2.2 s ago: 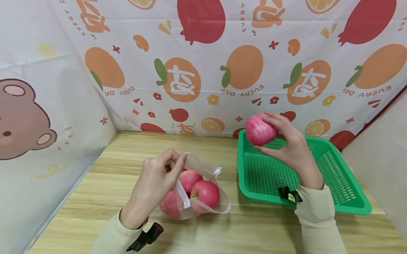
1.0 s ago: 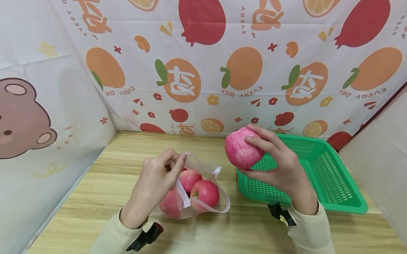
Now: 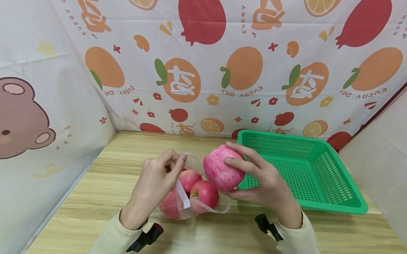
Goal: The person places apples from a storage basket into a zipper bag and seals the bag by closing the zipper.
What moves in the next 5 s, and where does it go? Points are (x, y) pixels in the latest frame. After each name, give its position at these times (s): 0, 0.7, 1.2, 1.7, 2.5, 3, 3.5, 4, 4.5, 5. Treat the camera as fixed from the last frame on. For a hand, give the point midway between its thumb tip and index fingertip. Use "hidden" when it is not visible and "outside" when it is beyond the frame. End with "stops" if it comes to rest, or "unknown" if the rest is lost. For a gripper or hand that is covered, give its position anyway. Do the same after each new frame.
pink streaked apple: (224, 168) (209, 178) (198, 183) (196, 181) (172, 180) stops
left hand: (173, 165) (174, 164) (172, 165) (173, 164) (171, 165) (169, 165) (168, 167) (173, 172) (172, 161) (183, 165)
right hand: (214, 178) (198, 187) (187, 192) (187, 190) (198, 185) (209, 173) (209, 173) (209, 175) stops

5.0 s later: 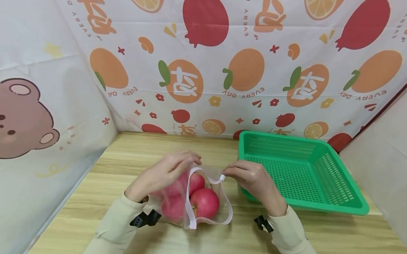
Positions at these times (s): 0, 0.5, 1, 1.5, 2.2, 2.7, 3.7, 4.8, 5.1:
pink streaked apple: (176, 184) (176, 184) (176, 184) (176, 184) (167, 193) (170, 201) (178, 215) (183, 233) (187, 241)
clear zipper bag of apples: (193, 195) (192, 199) (193, 205) (194, 203) (191, 197) (196, 190) (198, 191) (194, 197) (196, 198)
left hand: (186, 165) (194, 167) (196, 179) (194, 178) (188, 163) (182, 155) (183, 156) (184, 153) (186, 154)
right hand: (214, 177) (213, 173) (209, 174) (213, 178) (213, 178) (211, 169) (202, 154) (194, 156) (191, 155)

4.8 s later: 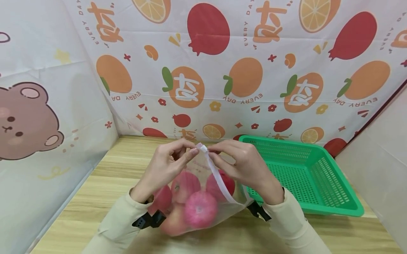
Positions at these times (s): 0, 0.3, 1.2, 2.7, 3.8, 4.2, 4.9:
right hand: (197, 157) (194, 156) (193, 158) (199, 166) (196, 166) (198, 167) (201, 171)

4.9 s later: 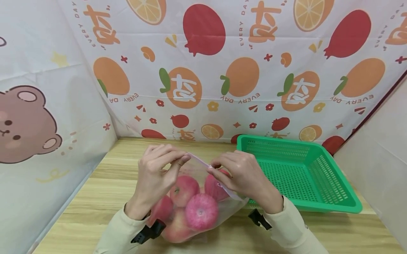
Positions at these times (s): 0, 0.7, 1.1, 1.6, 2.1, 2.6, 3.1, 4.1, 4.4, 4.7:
pink streaked apple: (202, 212) (204, 212) (206, 210) (206, 210) (206, 209) (207, 209) (210, 207) (214, 204) stops
left hand: (180, 157) (177, 158) (174, 157) (173, 157) (171, 156) (172, 158) (177, 161) (171, 163) stops
right hand: (199, 171) (200, 173) (203, 174) (205, 175) (205, 175) (206, 175) (205, 169) stops

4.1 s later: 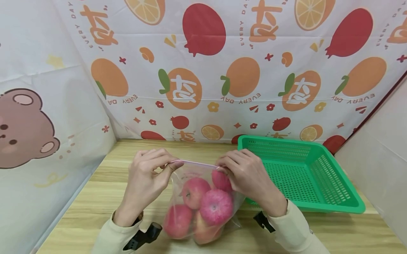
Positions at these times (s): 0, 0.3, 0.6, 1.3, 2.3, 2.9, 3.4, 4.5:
pink streaked apple: (216, 207) (214, 208) (214, 207) (212, 205) (215, 201) (216, 202) (216, 206) (200, 211)
clear zipper bag of apples: (203, 202) (202, 201) (202, 201) (201, 198) (203, 194) (204, 195) (203, 200) (193, 202)
left hand: (172, 166) (171, 165) (169, 166) (164, 164) (164, 162) (167, 163) (167, 165) (169, 159)
right hand: (207, 169) (208, 170) (209, 170) (211, 170) (214, 165) (217, 165) (217, 164) (212, 176)

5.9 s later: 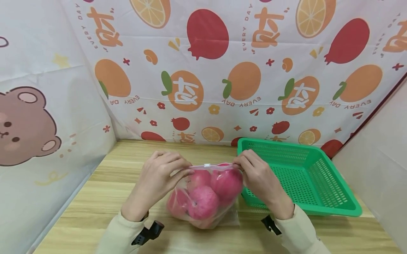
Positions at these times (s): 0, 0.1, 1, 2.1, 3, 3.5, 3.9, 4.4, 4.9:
pink streaked apple: (203, 202) (203, 202) (195, 206) (193, 203) (191, 201) (190, 201) (190, 200) (190, 201) (195, 203)
clear zipper bag of apples: (205, 195) (206, 195) (197, 199) (197, 197) (196, 195) (195, 194) (195, 194) (196, 194) (200, 196)
left hand: (181, 171) (181, 170) (185, 167) (180, 165) (176, 162) (175, 162) (175, 162) (175, 162) (178, 165)
right hand: (223, 167) (224, 165) (198, 171) (211, 169) (219, 167) (222, 166) (225, 167) (231, 167) (234, 167)

